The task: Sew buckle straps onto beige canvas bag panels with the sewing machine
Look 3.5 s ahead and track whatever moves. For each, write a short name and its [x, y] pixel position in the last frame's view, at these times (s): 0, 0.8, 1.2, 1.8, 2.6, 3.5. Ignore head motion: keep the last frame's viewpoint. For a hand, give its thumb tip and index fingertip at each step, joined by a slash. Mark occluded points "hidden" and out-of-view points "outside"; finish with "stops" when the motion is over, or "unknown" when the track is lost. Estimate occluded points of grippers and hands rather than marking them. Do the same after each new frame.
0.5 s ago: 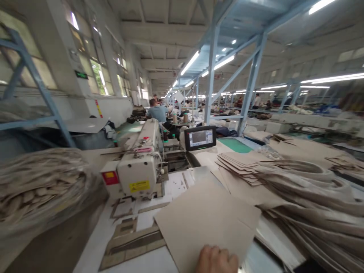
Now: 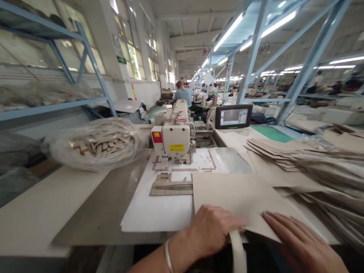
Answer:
beige canvas bag panel: [242, 202] [224, 185] [222, 179] [212, 168] [192, 159] [192, 159]
beige fabric handle loop: [238, 256] outside outside [187, 205] [214, 185] [206, 184]
left hand: [241, 229]/[247, 225] [212, 197]/[218, 197] [207, 193]/[211, 195] [192, 182]/[198, 180] [170, 169]/[172, 165] [169, 174]/[172, 165]
right hand: [276, 237]/[261, 214] [255, 214]/[254, 208] [250, 211]/[249, 205] unknown

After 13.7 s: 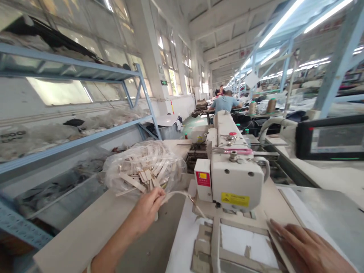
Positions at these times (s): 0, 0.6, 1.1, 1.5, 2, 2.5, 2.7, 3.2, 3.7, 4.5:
beige strap with gold buckle: [168, 196] outside outside [212, 259] outside outside outside outside outside outside
left hand: [166, 196]/[166, 201] [207, 250]/[209, 249] [220, 239]/[216, 243] [242, 246]/[245, 240] outside [238, 241]/[252, 232] [239, 240]/[250, 228] [234, 239]/[249, 229] [233, 246]/[248, 234] [235, 252]/[247, 247]

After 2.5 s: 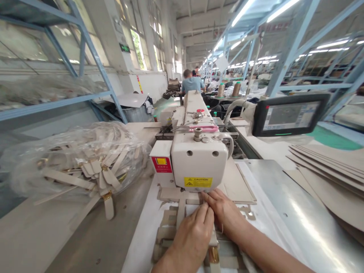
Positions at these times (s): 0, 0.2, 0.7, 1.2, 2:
beige strap with gold buckle: [214, 254] [213, 252] [213, 250] [210, 260] [206, 264]
left hand: [200, 221]/[212, 208] [201, 220]/[212, 205] [197, 219]/[211, 206] [195, 226]/[209, 211] [197, 231]/[208, 222]
right hand: [207, 205]/[198, 196] [206, 202]/[199, 198] [211, 202]/[204, 199] [212, 209]/[203, 203] [209, 214]/[199, 208]

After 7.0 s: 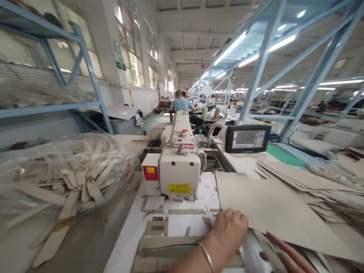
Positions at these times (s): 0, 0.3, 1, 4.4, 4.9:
beige canvas bag panel: [270, 209] [225, 202] [191, 200] [193, 198] [193, 198]
beige fabric handle loop: [250, 254] [207, 255] [218, 256] [162, 224] [162, 224]
left hand: [241, 225]/[243, 225] [187, 226]/[196, 219] [156, 205]/[159, 204] unknown

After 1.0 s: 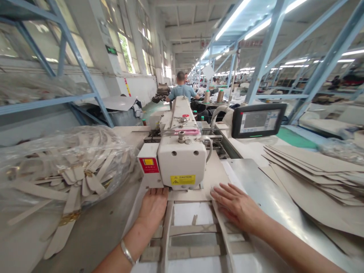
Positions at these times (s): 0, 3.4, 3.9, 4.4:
beige fabric handle loop: [226, 243] [168, 214] stops
right hand: [224, 205]/[210, 192] [233, 202]/[225, 191] [275, 188]/[269, 188] [219, 215]/[206, 196]

